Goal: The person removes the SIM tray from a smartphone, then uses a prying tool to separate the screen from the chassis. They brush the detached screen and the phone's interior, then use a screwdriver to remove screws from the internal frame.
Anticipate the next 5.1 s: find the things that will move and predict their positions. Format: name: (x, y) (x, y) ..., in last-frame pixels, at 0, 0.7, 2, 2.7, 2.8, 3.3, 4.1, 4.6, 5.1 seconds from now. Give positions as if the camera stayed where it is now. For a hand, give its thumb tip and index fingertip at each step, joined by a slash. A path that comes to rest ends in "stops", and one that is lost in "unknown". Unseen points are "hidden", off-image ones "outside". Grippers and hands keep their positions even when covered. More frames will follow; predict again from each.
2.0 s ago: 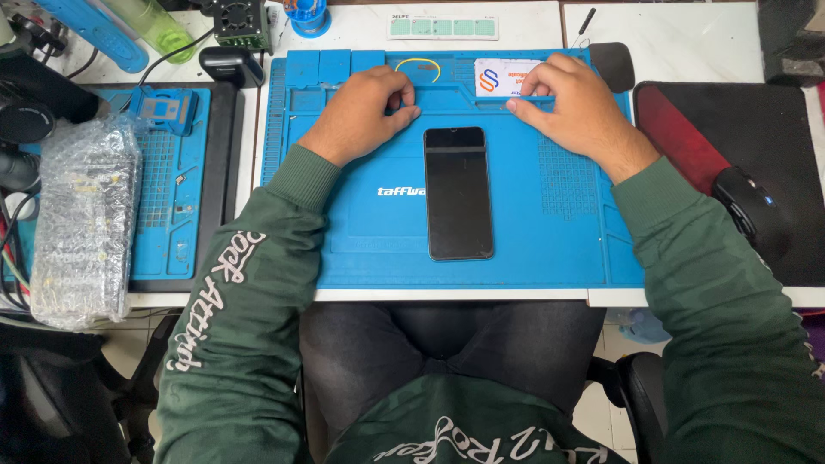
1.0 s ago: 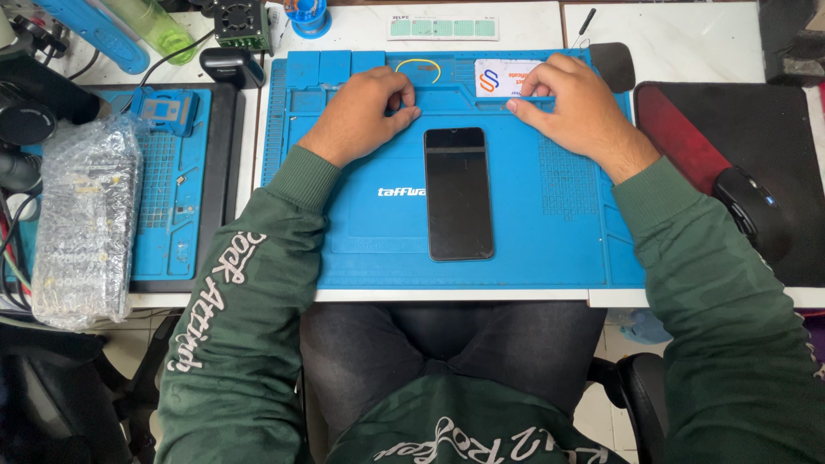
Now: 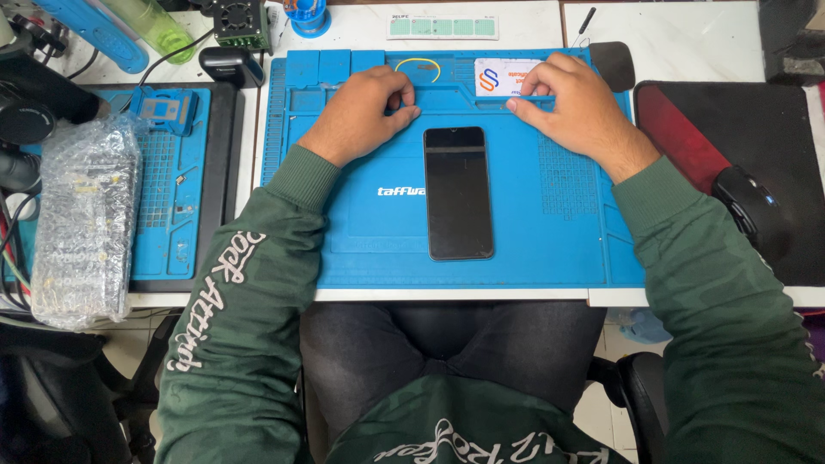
smartphone with blue-silver gradient back: (459, 193) (459, 193) (480, 162) (483, 118) (484, 122) (452, 120) (436, 142) (443, 150) (445, 164)
metal SIM ejector pin: (580, 41) (580, 41) hidden hidden hidden hidden hidden (524, 69) (490, 124)
left hand: (416, 115)/(405, 107) (416, 116)/(404, 108) (447, 188)/(448, 128) (457, 149)/(468, 107) (457, 152)/(468, 112) (430, 119)/(447, 72) (453, 136)/(442, 87) (427, 120)/(475, 123) (444, 137)/(471, 119)
right hand: (513, 110)/(529, 98) (514, 111)/(528, 100) (485, 168)/(485, 113) (490, 137)/(497, 77) (493, 138)/(496, 80) (589, 50)/(587, 34) (604, 22)/(601, 21) (533, 68)/(545, 58) (502, 127)/(513, 120)

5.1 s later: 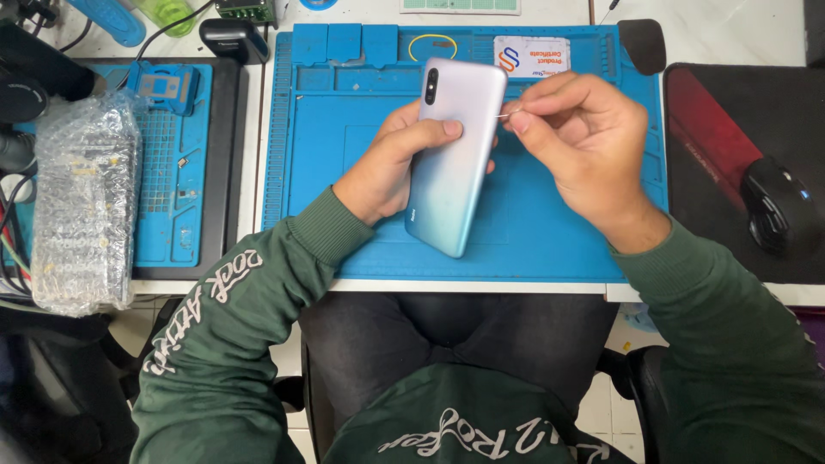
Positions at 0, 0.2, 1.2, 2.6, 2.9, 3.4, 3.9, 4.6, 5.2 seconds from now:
smartphone with blue-silver gradient back: (455, 156) (458, 156) (464, 143) (412, 141) (437, 156) (509, 148) (502, 152) stops
metal SIM ejector pin: (507, 116) (509, 117) (514, 101) hidden hidden hidden hidden hidden hidden
small SIM card tray: hidden hidden hidden hidden hidden (474, 94) (466, 99) (474, 99) (454, 96)
left hand: (455, 128)/(485, 107) (456, 128)/(484, 100) (467, 123)/(479, 89) (420, 92)/(459, 130) (475, 133)/(493, 150) (456, 101)/(468, 77) (461, 101)/(468, 80) (467, 93)/(469, 94) (446, 90)/(453, 93)
right hand: (519, 120)/(533, 113) (527, 118)/(539, 112) (531, 99)/(542, 87) (589, 21)/(607, 6) (499, 101)/(483, 91) (539, 70)/(529, 68) (525, 77)/(518, 74) (530, 74)/(521, 75) (527, 78)/(516, 81)

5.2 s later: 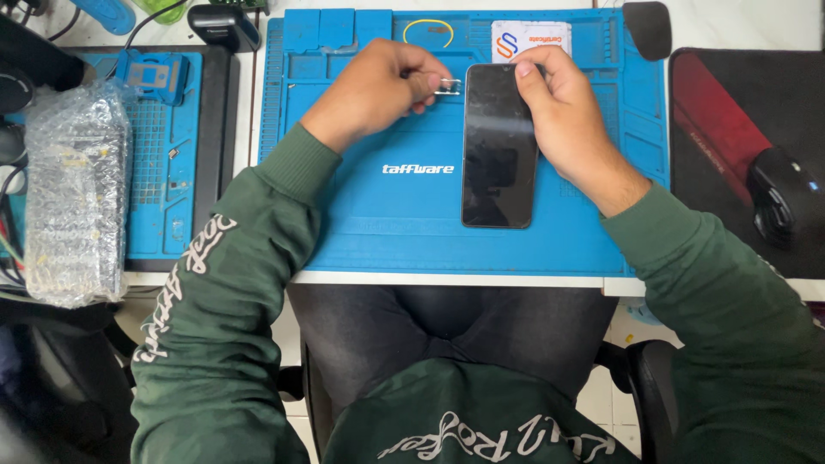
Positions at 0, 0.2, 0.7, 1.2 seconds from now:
smartphone with blue-silver gradient back: (499, 146) (502, 143) (511, 133) (513, 123)
small SIM card tray: (446, 86) (428, 75) (447, 84) hidden
left hand: (438, 81)/(445, 84) (422, 65)/(418, 68) (440, 80)/(434, 73) (464, 93)/(451, 51)
right hand: (521, 67)/(510, 70) (526, 63)/(513, 66) (541, 56)/(529, 55) (548, 41)/(533, 37)

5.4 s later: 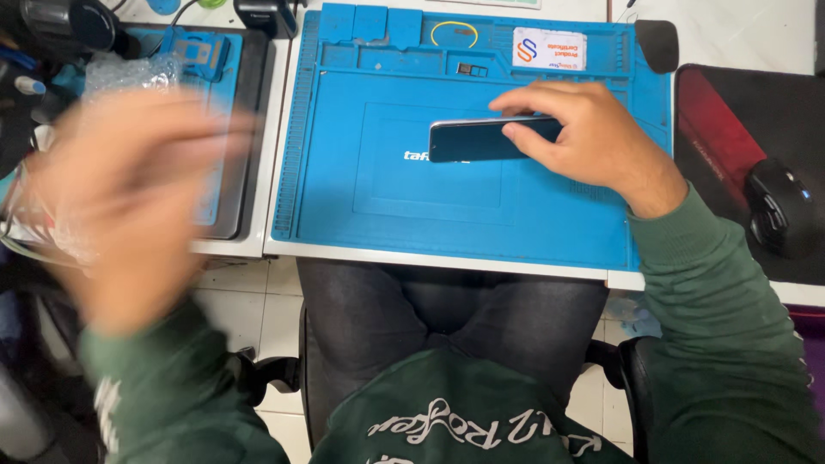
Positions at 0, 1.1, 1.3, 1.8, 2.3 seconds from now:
left hand: (299, 136)/(306, 112) (460, 121)/(472, 97) (483, 128)/(482, 107) (484, 113)/(465, 115) (482, 112)/(465, 114)
right hand: (507, 134)/(500, 106) (517, 108)/(521, 109) (513, 109)/(521, 108) stops

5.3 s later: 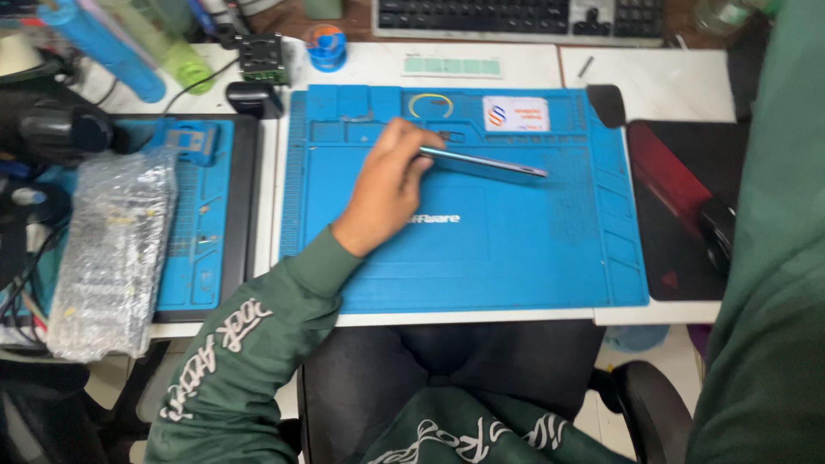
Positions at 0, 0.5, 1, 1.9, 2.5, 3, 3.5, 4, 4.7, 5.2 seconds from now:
smartphone with blue-silver gradient back: (474, 164) (467, 168) (471, 167) (471, 170) (472, 173) (482, 179) (491, 187) (495, 184) (477, 150) (483, 148)
small dark prying pick: hidden (565, 119) (541, 166) (543, 171) (523, 172) (496, 167) (472, 164) (487, 147) (552, 128) (534, 136)
left hand: (428, 157)/(440, 142) (432, 153)/(422, 132) (439, 140)/(425, 134) (442, 142)/(426, 136) (448, 144)/(425, 143) (455, 151)/(435, 148) (453, 194)/(448, 157) (478, 188)/(455, 130) (498, 175)/(453, 96) (499, 176)/(458, 105)

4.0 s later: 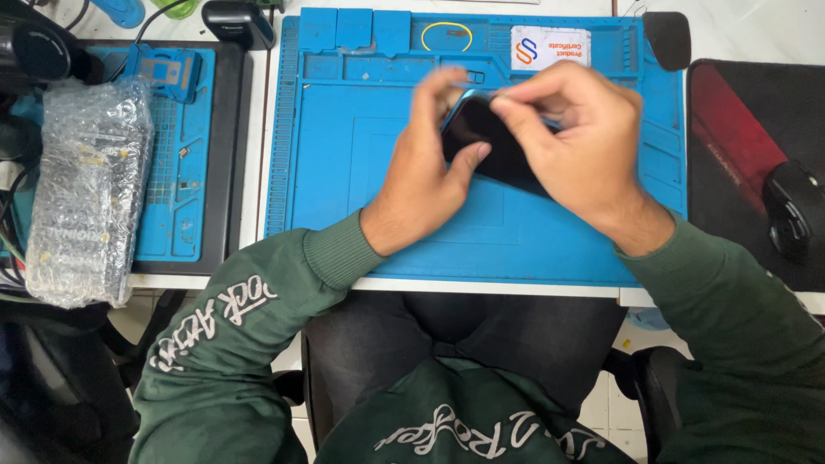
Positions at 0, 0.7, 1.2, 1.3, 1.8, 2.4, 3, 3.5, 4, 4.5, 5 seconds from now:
smartphone with blue-silver gradient back: (503, 144) (479, 102) (486, 101) (487, 105) (486, 109) (498, 126) (496, 123) (513, 125) (463, 135) (456, 140) (456, 149)
small dark prying pick: (494, 98) (577, 76) (553, 86) (552, 88) (534, 84) (568, 69) (525, 112) (533, 105) (592, 90) (553, 108) (529, 122)
left hand: (482, 148)/(457, 75) (505, 135)/(450, 28) (506, 136)/(454, 41) (505, 134)/(453, 47) (500, 133)/(449, 50) (514, 151)/(468, 61) (516, 151)/(469, 69) (535, 160)/(493, 78) (478, 154)/(519, 86) (465, 155)/(518, 90) (467, 153)/(508, 103)
right hand: (500, 99)/(513, 95) (578, 69)/(593, 61) (559, 84)/(575, 76) (558, 86)/(575, 76) (532, 84)/(550, 84) (576, 77)/(593, 62) (533, 112)/(547, 112) (539, 92)/(551, 86) (600, 86)/(601, 83) (564, 105)/(573, 100) (550, 133)/(536, 132)

